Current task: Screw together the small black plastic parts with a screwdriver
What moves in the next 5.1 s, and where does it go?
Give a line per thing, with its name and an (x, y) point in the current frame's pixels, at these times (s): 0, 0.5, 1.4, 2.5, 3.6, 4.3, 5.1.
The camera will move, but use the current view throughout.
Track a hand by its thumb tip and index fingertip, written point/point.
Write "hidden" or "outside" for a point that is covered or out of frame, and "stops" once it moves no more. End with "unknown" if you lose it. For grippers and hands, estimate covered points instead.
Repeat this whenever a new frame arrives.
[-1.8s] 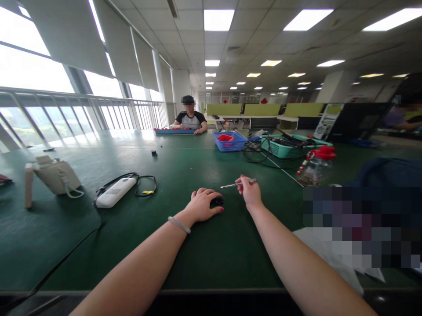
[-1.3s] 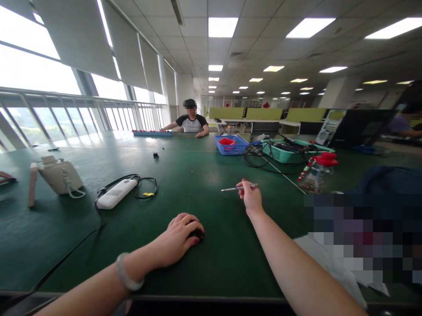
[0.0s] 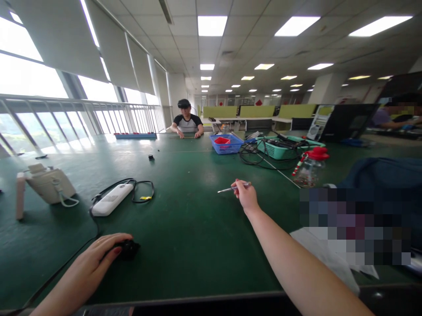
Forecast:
black plastic housing: (130, 251) (128, 252) (129, 255) (126, 255) (131, 251) (132, 255) (210, 199)
left hand: (121, 248)/(129, 238) (117, 246)/(127, 237) (115, 254)/(134, 242) (110, 255)/(124, 233) (126, 255)/(138, 237) (127, 260)/(138, 238) (211, 203)/(212, 198)
right hand: (236, 180)/(232, 188) (234, 181)/(231, 188) (232, 181)/(229, 190) (233, 182)/(229, 190) (232, 182)/(229, 191) (231, 182)/(228, 191) (225, 184)/(223, 183)

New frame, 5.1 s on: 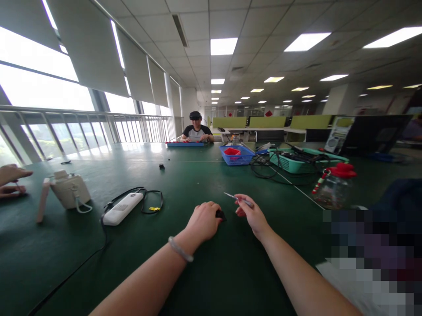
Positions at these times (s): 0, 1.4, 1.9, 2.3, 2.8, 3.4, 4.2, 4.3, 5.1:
thin silver screwdriver: (240, 199) (229, 222) (218, 244) (231, 220) (232, 215) (231, 216) (231, 217) (235, 213) (241, 198)
small black plastic insert: hidden (215, 212) (215, 212) (215, 211) (214, 211) (214, 210) (216, 211) (216, 210) (226, 203)
left hand: (221, 219)/(222, 213) (218, 217)/(220, 209) (216, 218)/(220, 209) (218, 217)/(220, 207) stops
right hand: (237, 200)/(234, 198) (222, 215)/(226, 225) (209, 239)/(214, 239) (220, 216)/(225, 226) (223, 214)/(224, 219) (225, 211)/(228, 218) (221, 213)/(223, 223) (228, 204)/(228, 216) (236, 198)/(234, 196)

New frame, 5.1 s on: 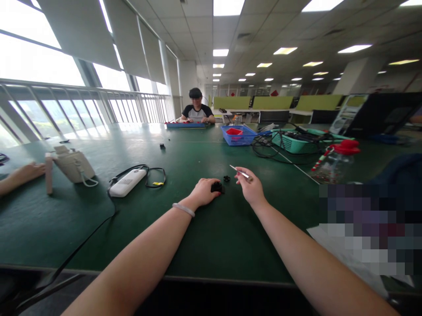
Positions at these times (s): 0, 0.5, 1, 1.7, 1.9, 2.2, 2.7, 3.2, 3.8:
thin silver screwdriver: (242, 173) (237, 180) (241, 179) (226, 186) (224, 187) (233, 182) (232, 181) (245, 172) (240, 178)
left hand: (219, 193)/(220, 181) (217, 194)/(221, 183) (218, 193)/(220, 183) (220, 194)/(222, 188) (221, 192)/(222, 190) (219, 195)/(223, 184) (219, 193)/(222, 181) (205, 186)/(212, 178) (224, 193)/(219, 176)
right hand: (237, 173)/(235, 171) (235, 178)/(234, 181) (240, 173)/(238, 180) (220, 185)/(222, 189) (218, 187)/(219, 192) (228, 178)/(228, 184) (226, 179)/(228, 184) (241, 172)/(241, 173) (240, 173)/(238, 177)

